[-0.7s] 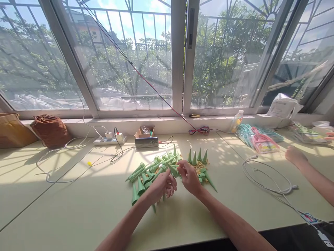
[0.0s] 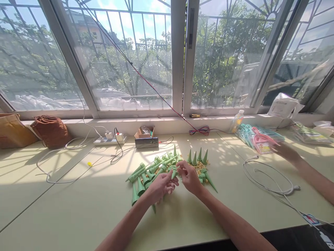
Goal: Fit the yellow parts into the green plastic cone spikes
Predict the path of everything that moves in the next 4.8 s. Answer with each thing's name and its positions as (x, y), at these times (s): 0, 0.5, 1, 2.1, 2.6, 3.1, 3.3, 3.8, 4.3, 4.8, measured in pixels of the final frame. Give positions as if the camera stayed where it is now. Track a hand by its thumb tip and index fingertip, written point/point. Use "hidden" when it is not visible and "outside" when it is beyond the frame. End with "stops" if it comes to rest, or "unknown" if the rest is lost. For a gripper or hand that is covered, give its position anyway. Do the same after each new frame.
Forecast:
green plastic cone spike: (174, 174) (177, 178) (174, 172) (171, 167) (172, 168) (171, 176) (172, 177) stops
left hand: (175, 171)/(178, 183) (177, 174)/(173, 181) (176, 175)/(175, 176) (172, 169)/(173, 166) (173, 170)/(172, 171) (175, 171)/(172, 176) (174, 170)/(172, 177) (175, 170)/(173, 174) (174, 169)/(173, 175) (175, 169)/(176, 178)
right hand: (178, 168)/(177, 169) (178, 167)/(177, 168) (177, 167)/(177, 168) (175, 168)/(176, 176) (176, 168)/(180, 175) (175, 171)/(180, 178) (174, 172)/(178, 178) stops

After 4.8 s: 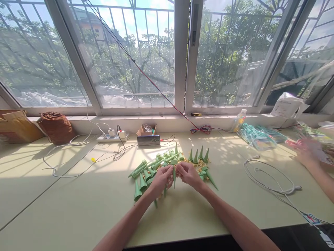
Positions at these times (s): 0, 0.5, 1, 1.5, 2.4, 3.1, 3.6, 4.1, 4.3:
green plastic cone spike: (174, 175) (174, 175) (174, 175) (174, 175) (178, 186) stops
left hand: (176, 166)/(177, 175) (177, 167)/(177, 175) (177, 168)/(174, 175) (177, 168)/(174, 174) (179, 177)/(172, 185) (174, 168)/(167, 179) (176, 170)/(175, 177) (176, 171)/(177, 172) (176, 171)/(177, 172)
right hand: (177, 165)/(179, 173) (177, 165)/(178, 176) (177, 164)/(179, 176) (177, 164)/(179, 175) (185, 157)/(185, 167) (183, 160)/(189, 169) (182, 161)/(191, 171) (187, 157)/(191, 168) (186, 159)/(183, 159)

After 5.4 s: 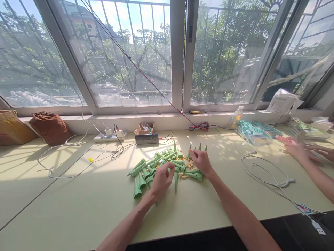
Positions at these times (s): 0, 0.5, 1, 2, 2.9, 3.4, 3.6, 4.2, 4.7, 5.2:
green plastic cone spike: (176, 181) (176, 181) (176, 181) (175, 183) (173, 176) stops
small yellow plastic part: hidden (188, 164) (187, 163) hidden (177, 163) (176, 165) stops
left hand: (175, 169)/(176, 172) (174, 170)/(176, 172) (177, 172)/(177, 170) (175, 173)/(178, 168) (171, 165)/(172, 164) stops
right hand: (190, 150)/(195, 160) (190, 165)/(189, 167) (189, 165)/(190, 168) (182, 159)/(179, 158) (178, 163)/(177, 165) (177, 164)/(177, 165) (177, 165)/(176, 165) (177, 166)/(175, 166) stops

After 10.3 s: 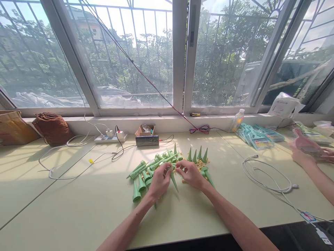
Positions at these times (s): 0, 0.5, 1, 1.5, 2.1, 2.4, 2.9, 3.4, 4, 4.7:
left hand: (172, 168)/(173, 168) (172, 169)/(173, 169) (172, 169)/(174, 169) (173, 170)/(174, 169) (172, 169)/(174, 169) (173, 169)/(174, 169) (175, 171)/(174, 168) (176, 174)/(175, 168) stops

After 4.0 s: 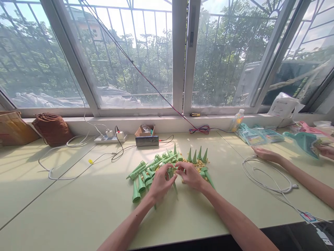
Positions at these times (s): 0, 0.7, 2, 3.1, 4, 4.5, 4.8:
green plastic cone spike: (172, 177) (173, 178) (174, 178) (173, 170) (173, 168) (180, 166) (180, 166)
left hand: (175, 175)/(175, 168) (175, 174)/(175, 168) (177, 175)/(176, 169) (168, 163)/(167, 164) (172, 167)/(170, 162) (176, 170)/(174, 171) (179, 176)/(177, 183)
right hand: (177, 171)/(174, 168) (177, 171)/(173, 168) (177, 169)/(176, 169) (173, 174)/(173, 170) (178, 168)/(173, 167) (181, 165)/(179, 165) (180, 167)/(180, 170)

